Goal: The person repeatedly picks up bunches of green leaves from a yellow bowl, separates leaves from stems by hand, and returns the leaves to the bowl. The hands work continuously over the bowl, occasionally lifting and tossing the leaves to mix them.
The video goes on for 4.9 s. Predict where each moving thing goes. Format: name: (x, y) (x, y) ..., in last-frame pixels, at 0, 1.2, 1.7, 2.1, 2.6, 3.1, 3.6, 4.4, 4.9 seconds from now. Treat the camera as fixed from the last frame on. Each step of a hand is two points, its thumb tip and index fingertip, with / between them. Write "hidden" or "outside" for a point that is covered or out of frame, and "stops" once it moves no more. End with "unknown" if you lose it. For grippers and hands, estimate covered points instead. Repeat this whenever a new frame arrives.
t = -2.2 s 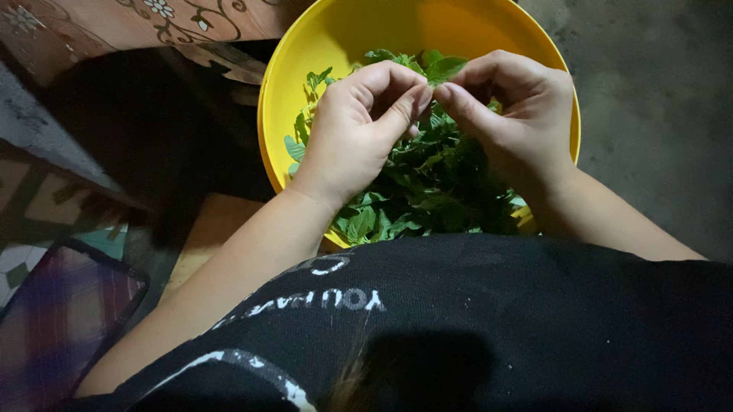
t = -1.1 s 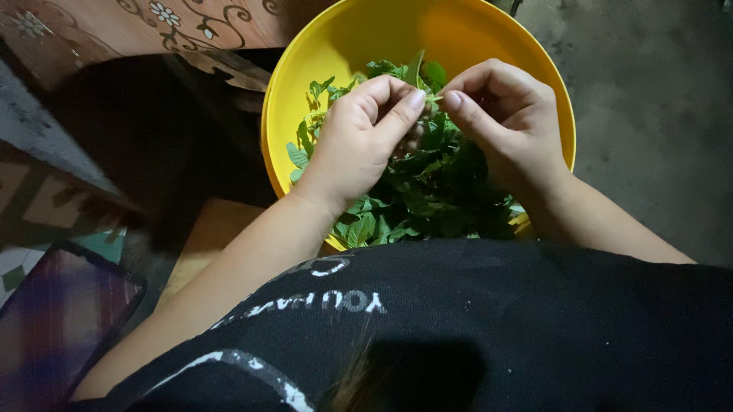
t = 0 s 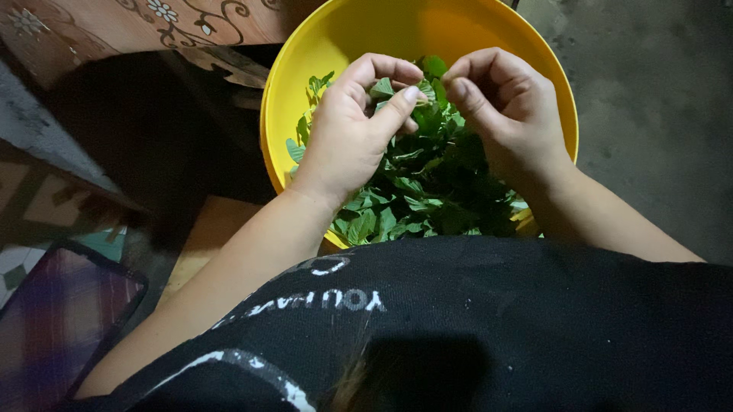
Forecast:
green leafy sprig: (412, 94) (421, 98) (429, 106) (411, 107) (424, 105) (424, 58) hidden hidden hidden
green leafy sprig: hidden hidden hidden hidden hidden hidden hidden (452, 105) (433, 117)
left hand: (414, 92)/(418, 82) (414, 94)/(415, 86) (421, 112)/(422, 99) (413, 110)/(413, 91) (421, 106)/(416, 89) (362, 57)/(354, 11) (402, 106)/(394, 67) (438, 101)/(434, 95) (425, 106)/(421, 102)
right hand: (454, 87)/(451, 81) (450, 99)/(448, 91) (466, 89)/(457, 99) (450, 96)/(451, 79) (439, 120)/(444, 111) (443, 48)/(444, 42) (433, 102)/(433, 87) (474, 111)/(474, 98) (444, 136)/(462, 119)

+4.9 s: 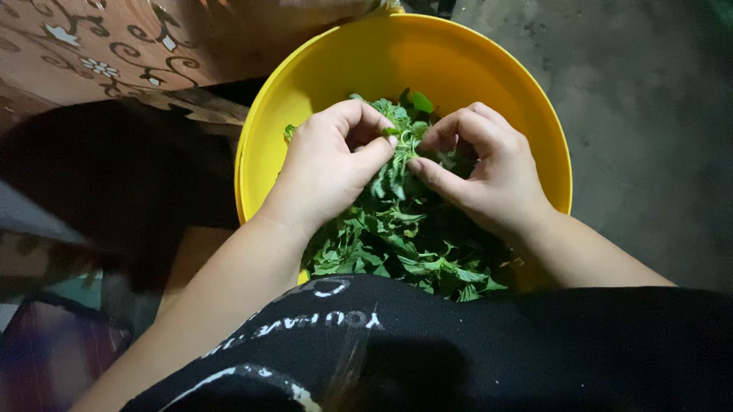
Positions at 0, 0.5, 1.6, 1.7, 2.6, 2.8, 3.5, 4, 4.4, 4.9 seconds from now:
green leafy sprig: (403, 149) (405, 147) (406, 153) (405, 154) (409, 157) (405, 158) (410, 145) (411, 137) (411, 129) (418, 126)
left hand: (393, 140)/(389, 135) (391, 139)/(383, 138) (373, 156)/(399, 134) (389, 168)/(417, 141) (416, 179)/(428, 141) (410, 177)/(421, 147) (411, 159)/(403, 145) (417, 151)/(421, 134) (403, 128)/(393, 124) (413, 145)/(400, 131)
right hand: (417, 168)/(433, 148) (425, 154)/(433, 149) (428, 162)/(432, 155) (427, 164)/(432, 152) (429, 162)/(436, 150) (427, 164)/(434, 153) (430, 154)/(436, 150) (443, 138)/(443, 136) (440, 129)/(438, 124) (430, 134)/(435, 122)

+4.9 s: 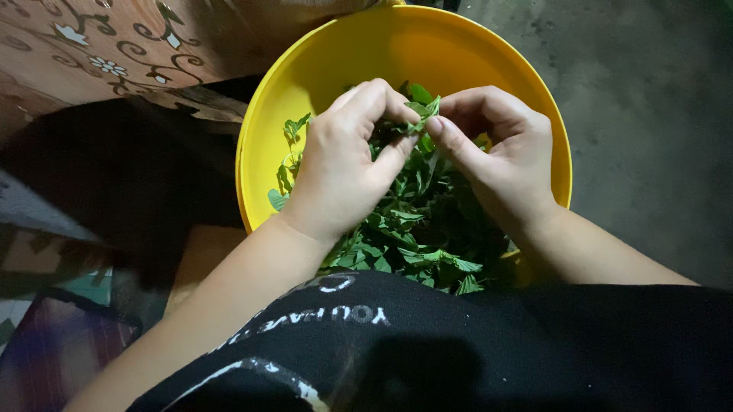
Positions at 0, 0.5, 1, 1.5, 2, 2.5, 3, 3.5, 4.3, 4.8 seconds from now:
left hand: (415, 136)/(402, 122) (412, 148)/(408, 133) (402, 149)/(403, 130) (432, 133)/(417, 115) (412, 114)/(428, 119) (412, 115)/(413, 114) (414, 118)/(423, 113) (417, 128)/(427, 114) (414, 125)/(425, 117) (410, 122)/(421, 114)
right hand: (433, 125)/(438, 114) (447, 121)/(446, 121) (450, 123)/(440, 110) (441, 120)/(439, 117) (457, 107)/(443, 116) (439, 113)/(441, 104) (427, 123)/(425, 109) (439, 111)/(432, 109) (443, 114)/(439, 107) (439, 120)/(440, 104)

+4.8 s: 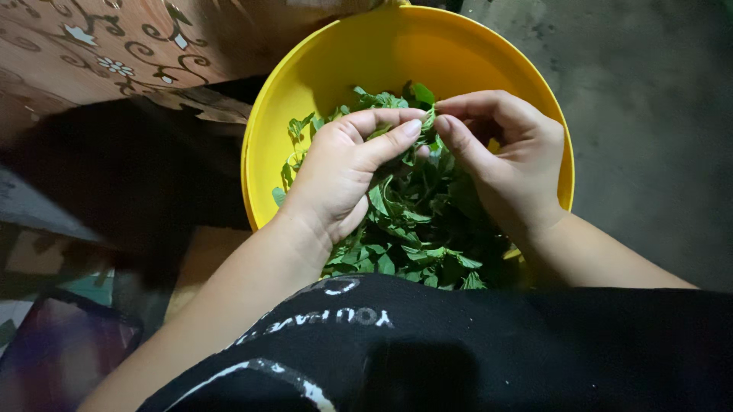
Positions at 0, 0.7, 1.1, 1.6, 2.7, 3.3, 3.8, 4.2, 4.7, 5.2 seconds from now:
green leafy sprig: (425, 126) (429, 131) (428, 133) (423, 128) (426, 129) (421, 127) (415, 127) (409, 131) (391, 153) (402, 135)
left hand: (414, 126)/(425, 118) (414, 126)/(427, 118) (417, 129)/(425, 122) (413, 124)/(419, 119) (419, 130)/(423, 123) (409, 125)/(409, 120) (403, 116)/(404, 113) (395, 107)/(407, 112) (398, 107)/(406, 121) (403, 122)/(425, 112)
right hand: (443, 124)/(444, 108) (445, 115)/(449, 120) (446, 114)/(449, 121) (458, 121)/(468, 104) (465, 99)/(478, 92) (439, 120)/(440, 106) (432, 125)/(436, 123) (443, 117)/(452, 116) (422, 141)/(425, 132) (445, 125)/(448, 119)

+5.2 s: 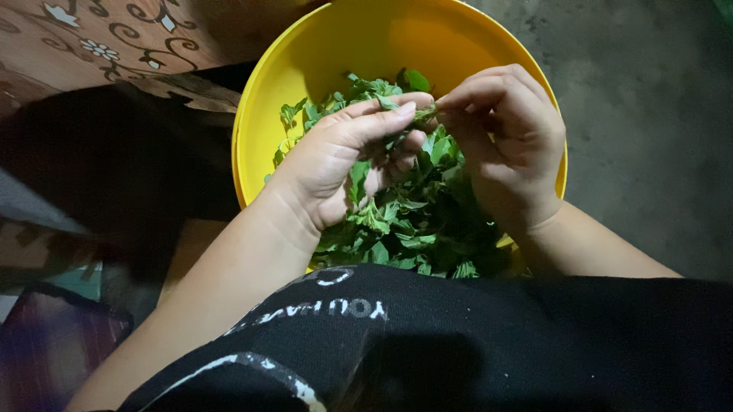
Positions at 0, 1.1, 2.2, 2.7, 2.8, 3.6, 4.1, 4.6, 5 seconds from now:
green leafy sprig: (403, 124) (414, 110) (417, 104) (418, 109) (419, 108) (420, 119) (424, 112) stops
left hand: (404, 110)/(426, 100) (413, 113)/(402, 107) (416, 111)/(404, 107) (419, 121)/(408, 111) (423, 121)/(412, 111) (405, 102)/(414, 107) (410, 113)/(413, 102) (420, 121)/(393, 102) (424, 121)/(402, 102)
right hand: (447, 114)/(451, 107) (431, 120)/(430, 104) (460, 102)/(468, 77) (429, 119)/(436, 100) (428, 119)/(433, 98) (427, 123)/(437, 93) (435, 122)/(434, 102) stops

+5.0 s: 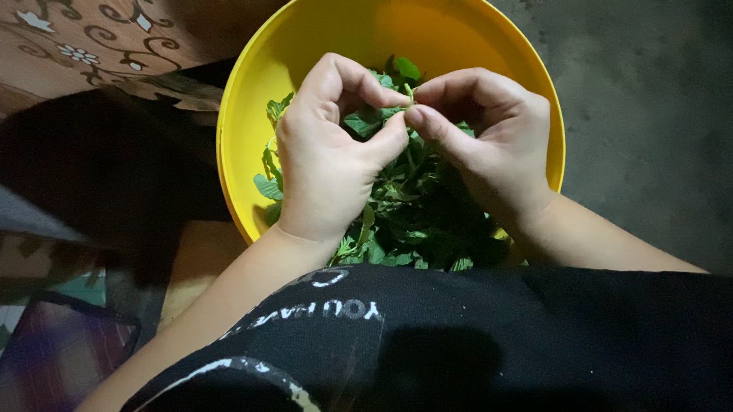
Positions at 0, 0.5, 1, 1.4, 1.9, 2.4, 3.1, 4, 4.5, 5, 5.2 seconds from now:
green leafy sprig: (404, 106) (412, 112) (402, 104) (400, 106) (406, 103) (403, 105) (405, 111) (404, 139) (398, 127) (399, 128) (399, 134)
left hand: (406, 117)/(381, 98) (409, 117)/(390, 100) (397, 105)/(378, 90) (405, 112)/(385, 92) (405, 111)/(390, 93) (407, 116)/(398, 93) (381, 94)/(399, 95) (404, 116)/(403, 122) (389, 103)/(395, 105) (390, 105)/(405, 94) (396, 107)/(392, 79)
right hand: (415, 117)/(422, 97) (433, 97)/(440, 94) (422, 108)/(422, 95) (420, 108)/(422, 96) (413, 116)/(421, 90) (423, 99)/(423, 86) (429, 93)/(435, 87) (415, 126)/(423, 113) (418, 111)/(424, 108) (435, 89)/(435, 63) (414, 111)/(403, 98)

